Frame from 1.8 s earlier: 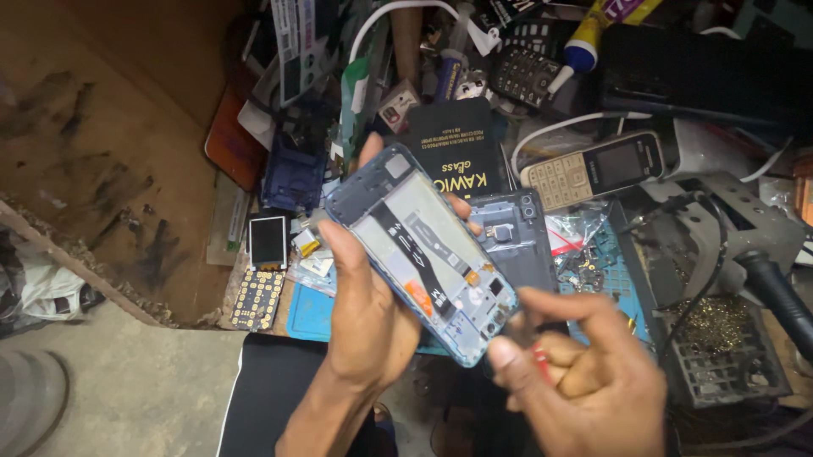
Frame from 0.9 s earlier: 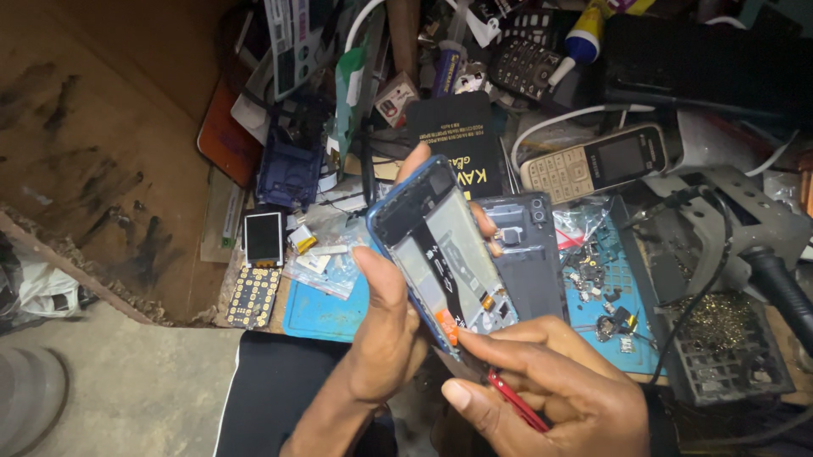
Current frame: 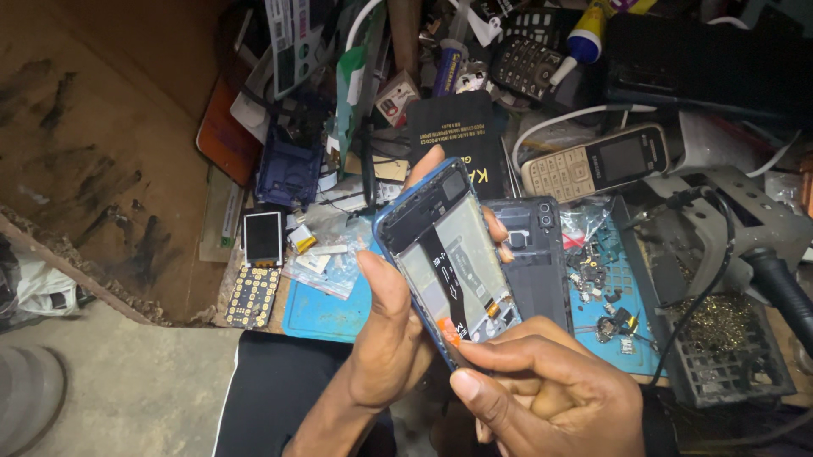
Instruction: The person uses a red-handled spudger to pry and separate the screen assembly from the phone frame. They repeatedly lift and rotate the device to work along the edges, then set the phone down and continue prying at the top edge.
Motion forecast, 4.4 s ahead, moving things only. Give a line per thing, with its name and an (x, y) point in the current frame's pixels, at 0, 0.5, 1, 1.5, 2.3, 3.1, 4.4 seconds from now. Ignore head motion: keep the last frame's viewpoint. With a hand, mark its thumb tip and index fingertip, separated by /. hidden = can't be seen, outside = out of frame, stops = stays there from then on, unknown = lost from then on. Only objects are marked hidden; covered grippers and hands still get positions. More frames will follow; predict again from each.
blue phone frame with flex cables: (448, 267) (452, 265) (453, 269) (454, 271) (458, 274) (368, 248) (426, 295)
red-handled tweezers (prying tool): hidden hidden hidden hidden hidden (540, 403) (552, 358)
left hand: (354, 257)/(435, 159) (361, 264)/(440, 162) (362, 266)/(447, 163) (366, 274)/(455, 164) (371, 271)/(455, 171) (243, 217)/(346, 136) (350, 210)/(438, 174)
right hand: (463, 374)/(461, 350) (466, 373)/(464, 341) (463, 375)/(458, 350) (464, 377)/(460, 345) (466, 369)/(460, 350) (529, 335)/(515, 291) (500, 345)/(519, 300)

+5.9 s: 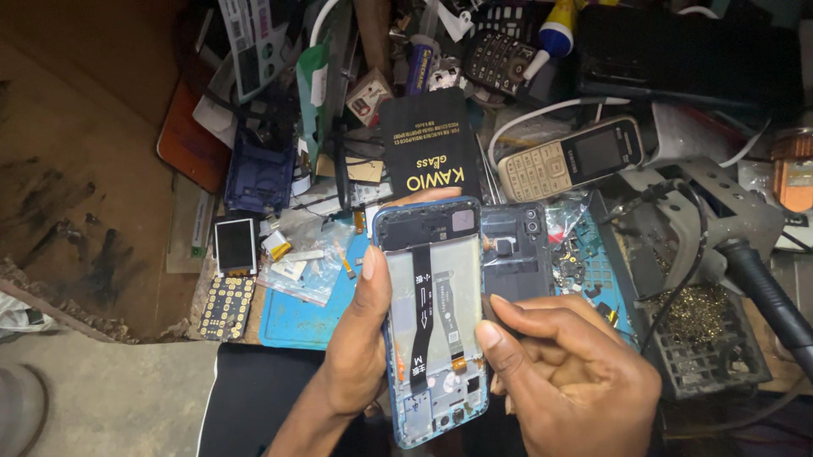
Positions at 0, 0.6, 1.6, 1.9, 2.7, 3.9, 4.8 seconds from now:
blue phone frame with flex cables: (431, 320) (413, 311) (412, 299) (412, 295) (399, 306) (427, 406) (433, 396)
red-handled tweezers (prying tool): hidden (541, 399) hidden hidden (658, 397) (587, 322) (621, 400)
black phone back cover: (517, 273) (517, 273) (517, 273) (517, 273) (517, 273) (509, 165) (476, 199)
left hand: (363, 249)/(444, 205) (330, 228)/(426, 183) (386, 247)/(391, 202) (384, 245)/(392, 202) (352, 263)/(363, 217) (388, 355)/(399, 312) (389, 362)/(394, 323)
right hand: (492, 334)/(497, 307) (530, 321)/(537, 279) (491, 315)/(508, 272) (480, 300)/(492, 261) (586, 342)/(604, 291) (548, 262)/(562, 234) (573, 358)/(579, 335)

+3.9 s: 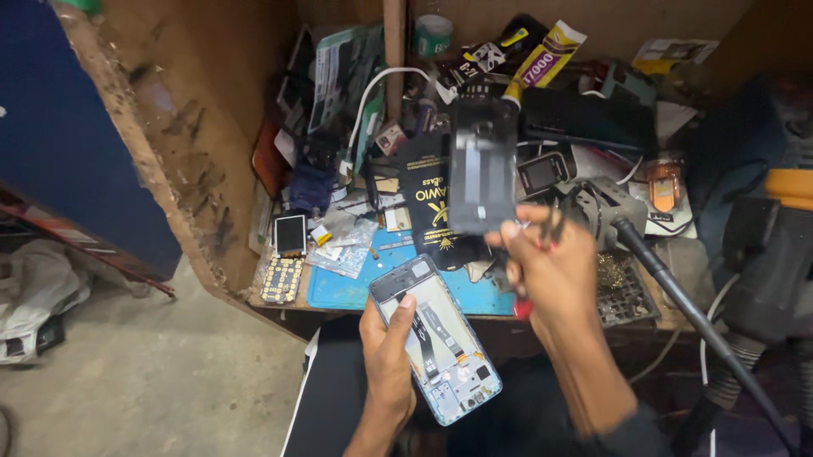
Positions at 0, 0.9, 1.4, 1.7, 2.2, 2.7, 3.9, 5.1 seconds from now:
blue phone frame with flex cables: (434, 338) (438, 331) (439, 328) (427, 311) (409, 291) (417, 300) (455, 320) (465, 326)
red-handled tweezers (prying tool): (536, 269) (559, 291) (538, 367) (528, 361) (516, 335) (509, 361) (486, 323) (490, 317)
black phone back cover: (483, 166) (463, 189) stops
left hand: (407, 298)/(410, 275) (408, 303)/(406, 284) (397, 331)/(407, 314) (395, 332)/(394, 312) (401, 328)/(394, 304) (410, 333)/(399, 312) (467, 380)/(436, 352) (474, 386)/(444, 355)
right hand: (509, 229)/(516, 215) (529, 265)/(532, 263) (508, 330)/(513, 311) (549, 325)/(540, 276) (517, 338)/(507, 306) (482, 337)/(488, 315) (483, 331)/(485, 309) (492, 327)/(496, 308)

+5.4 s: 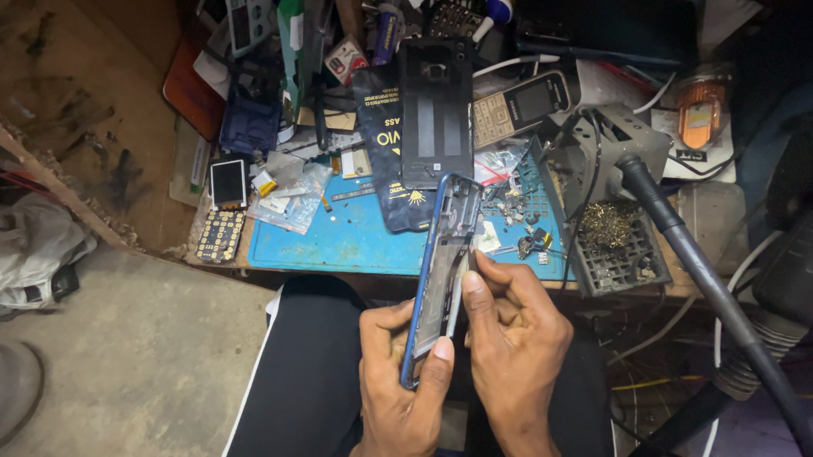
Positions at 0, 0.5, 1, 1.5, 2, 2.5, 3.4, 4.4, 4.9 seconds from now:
blue phone frame with flex cables: (441, 281) (438, 279) (402, 259) (423, 266) (423, 265) (423, 265) (433, 274) (448, 276) (454, 280)
red-handled tweezers (prying tool): (473, 265) (478, 265) (482, 312) (461, 278) (466, 276) (482, 316) (487, 313) (498, 306) (485, 263)
left hand: (441, 345)/(414, 308) (437, 342)/(411, 309) (402, 316)/(378, 284) (420, 333)/(396, 295) (416, 328)/(395, 293) (407, 329)/(396, 295) (422, 337)/(404, 303) (438, 340)/(417, 307) (447, 347)/(423, 314)
right hand: (470, 279)/(473, 261) (478, 276)/(479, 260) (450, 292)/(463, 259) (454, 289)/(463, 262) (459, 289)/(466, 265) (452, 293)/(463, 264) (461, 293)/(473, 265) (475, 281)/(485, 261) (482, 276)/(487, 260)

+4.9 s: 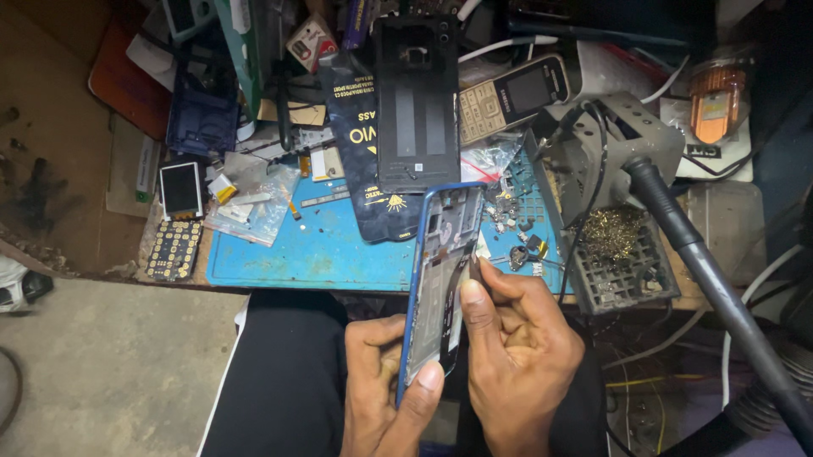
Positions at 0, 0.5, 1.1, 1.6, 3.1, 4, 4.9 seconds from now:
blue phone frame with flex cables: (441, 289) (439, 288) (393, 273) (406, 277) (374, 276) (317, 268) (354, 311)
red-handled tweezers (prying tool): (475, 273) (476, 271) (482, 272) (474, 320) (498, 327) (505, 310) (464, 374)
left hand: (430, 368)/(407, 325) (429, 367)/(404, 321) (362, 333)/(358, 299) (383, 350)/(371, 308) (361, 312)/(347, 281) (300, 291)/(270, 268) (341, 295)/(262, 254)
right hand: (471, 288)/(478, 268) (477, 287)/(480, 271) (475, 292)/(480, 269) (442, 303)/(457, 270) (469, 306)/(508, 271) (487, 302)/(519, 268) (421, 327)/(442, 310)

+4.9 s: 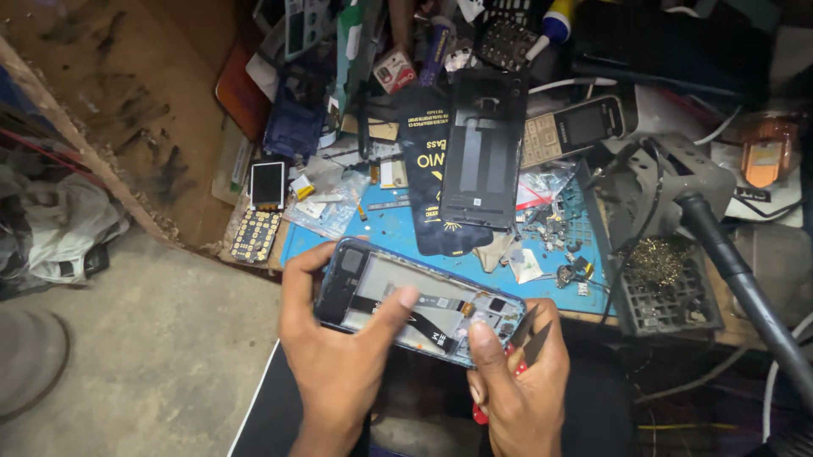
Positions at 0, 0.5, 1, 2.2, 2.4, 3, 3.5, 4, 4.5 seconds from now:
blue phone frame with flex cables: (419, 305) (419, 300) (366, 302) (360, 284) (359, 279) (389, 285) (385, 282) (388, 227) (398, 175)
red-handled tweezers (prying tool): (511, 368) (507, 373) (502, 403) (479, 363) (480, 369) (481, 340) (508, 248) (498, 219) (525, 190)
left hand: (412, 288)/(349, 249) (358, 290)/(369, 251) (364, 284)/(371, 261) (375, 285)/(366, 271) (369, 269)/(366, 247) (380, 251)/(398, 194) (323, 234)/(395, 178) (327, 172)/(394, 129) (335, 116)/(401, 82)
right hand: (476, 323)/(491, 313) (485, 322)/(494, 313) (501, 334)/(481, 292) (443, 348)/(446, 324) (444, 353)/(446, 327) (474, 356)/(483, 319) (486, 242)/(493, 202) (461, 211)/(465, 168) (484, 191)/(492, 133)

